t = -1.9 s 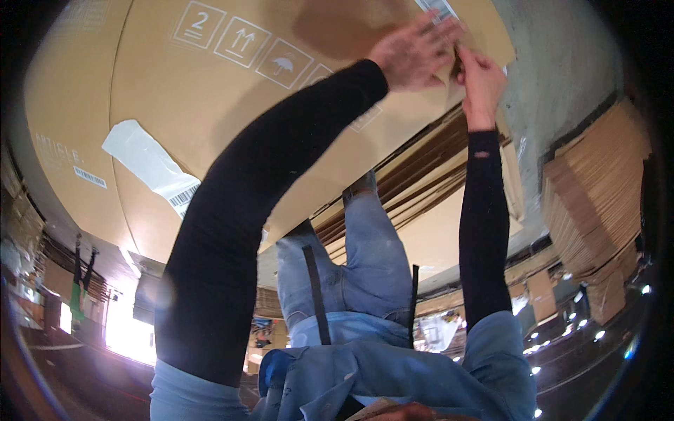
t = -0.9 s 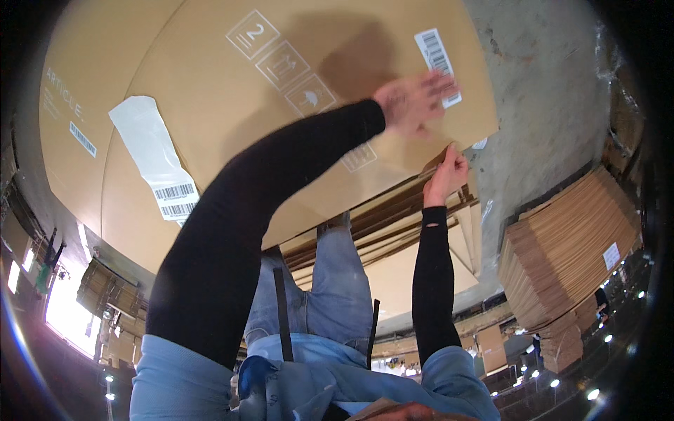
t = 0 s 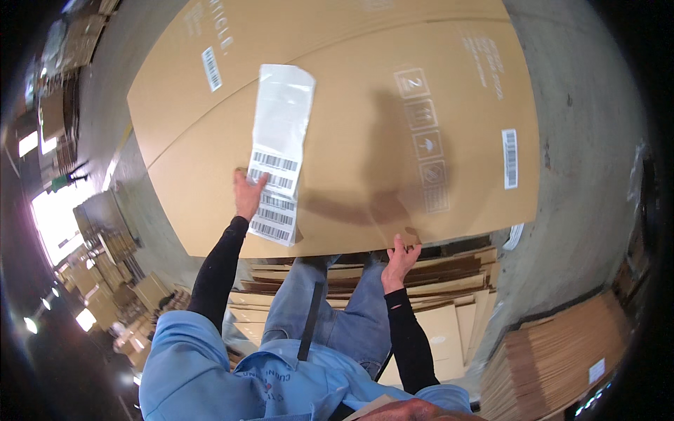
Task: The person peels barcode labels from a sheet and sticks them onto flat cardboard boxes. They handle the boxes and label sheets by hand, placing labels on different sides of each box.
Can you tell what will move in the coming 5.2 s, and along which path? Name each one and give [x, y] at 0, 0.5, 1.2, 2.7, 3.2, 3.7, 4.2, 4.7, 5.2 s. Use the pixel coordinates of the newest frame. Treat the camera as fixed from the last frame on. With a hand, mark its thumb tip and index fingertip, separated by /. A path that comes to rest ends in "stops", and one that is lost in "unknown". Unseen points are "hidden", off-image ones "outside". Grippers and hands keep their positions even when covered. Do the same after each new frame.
flat cardboard box: [332, 95] [281, 125] [195, 188] [163, 233] [162, 273] [117, 272] [193, 173] [230, 57] [224, 113]
sheet of barcode labels: [278, 158] [293, 201] [213, 264] [178, 228] [221, 315] [122, 255] [154, 337] [171, 348] [119, 327]
left hand: [267, 176]/[251, 173] [298, 213]/[293, 202] [225, 256]/[227, 248] [181, 210]/[180, 201] [141, 228]/[137, 218] [128, 248]/[129, 239] [167, 347]/[163, 345] [180, 352]/[175, 345] [130, 332]/[126, 322]
right hand: [400, 236]/[411, 234] [439, 226]/[436, 225] [437, 211]/[440, 198] outside [371, 390]/[415, 398] [181, 400]/[157, 381] unknown

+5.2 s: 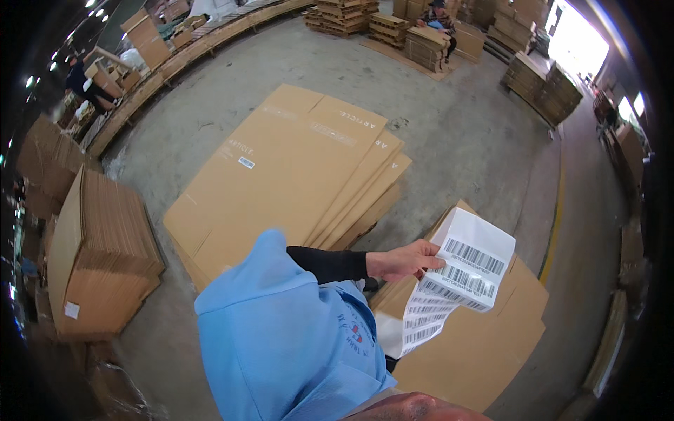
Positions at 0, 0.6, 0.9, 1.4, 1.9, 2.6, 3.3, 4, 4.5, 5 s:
sheet of barcode labels: [453, 279] [446, 298] [456, 301] [446, 308] [438, 335] [399, 354] [409, 337] stops
single barcode label: hidden hidden hidden hidden hidden [429, 384] [520, 327] [452, 374] [422, 388] [434, 393]
left hand: [442, 263]/[450, 267] [452, 299]/[455, 302] [464, 310]/[471, 305] [483, 309]/[492, 293] [435, 379]/[438, 368] [446, 365]/[447, 362] [491, 327]/[486, 317] [450, 347]/[446, 346] [422, 372]/[429, 361] [445, 395]/[455, 397]
right hand: [421, 333]/[420, 326] [468, 360]/[480, 344] [463, 362]/[466, 355] [448, 366]/[455, 359] [430, 378]/[439, 376] [406, 380]/[422, 382] [447, 373]/[441, 360] [426, 380]/[423, 375] [397, 390]/[395, 385] [420, 385]/[418, 382]

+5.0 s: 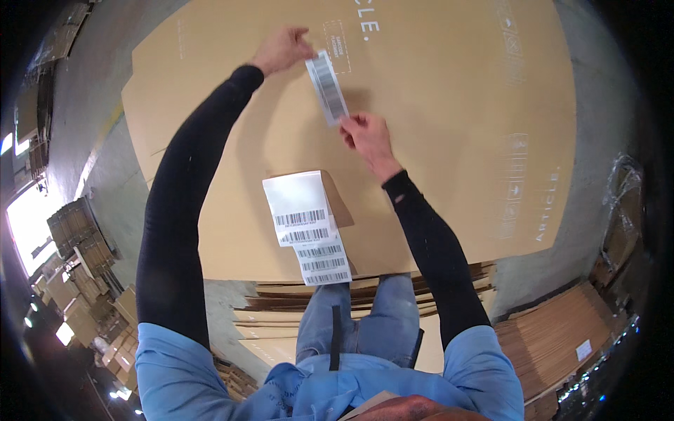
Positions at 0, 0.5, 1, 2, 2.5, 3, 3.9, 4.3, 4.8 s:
flat cardboard box: [348, 116] [348, 116] [348, 116] [348, 116] [348, 116] [350, 119] [258, 134] [241, 142] [264, 141]
sheet of barcode labels: [307, 226] [307, 226] [307, 226] [307, 226] [307, 226] [307, 226] [294, 226] [238, 234] [241, 237]
single barcode label: [327, 88] [336, 45] [336, 48] [339, 46] [316, 39] stops
left hand: [313, 54]/[299, 30] [326, 18]/[319, 10] [329, 22]/[321, 17] [343, 61]/[341, 47] [354, 110]/[344, 89] [259, 214]/[245, 210] [294, 228]/[280, 231] [250, 236]/[257, 231] [246, 240]/[251, 234]
right hand: [342, 119]/[341, 127] [342, 75]/[341, 83] [342, 73]/[340, 82] [342, 72]/[343, 80] [374, 143]/[372, 155] [448, 250]/[448, 252] [449, 202]/[446, 198] [448, 214]/[442, 210] [494, 215]/[484, 204]

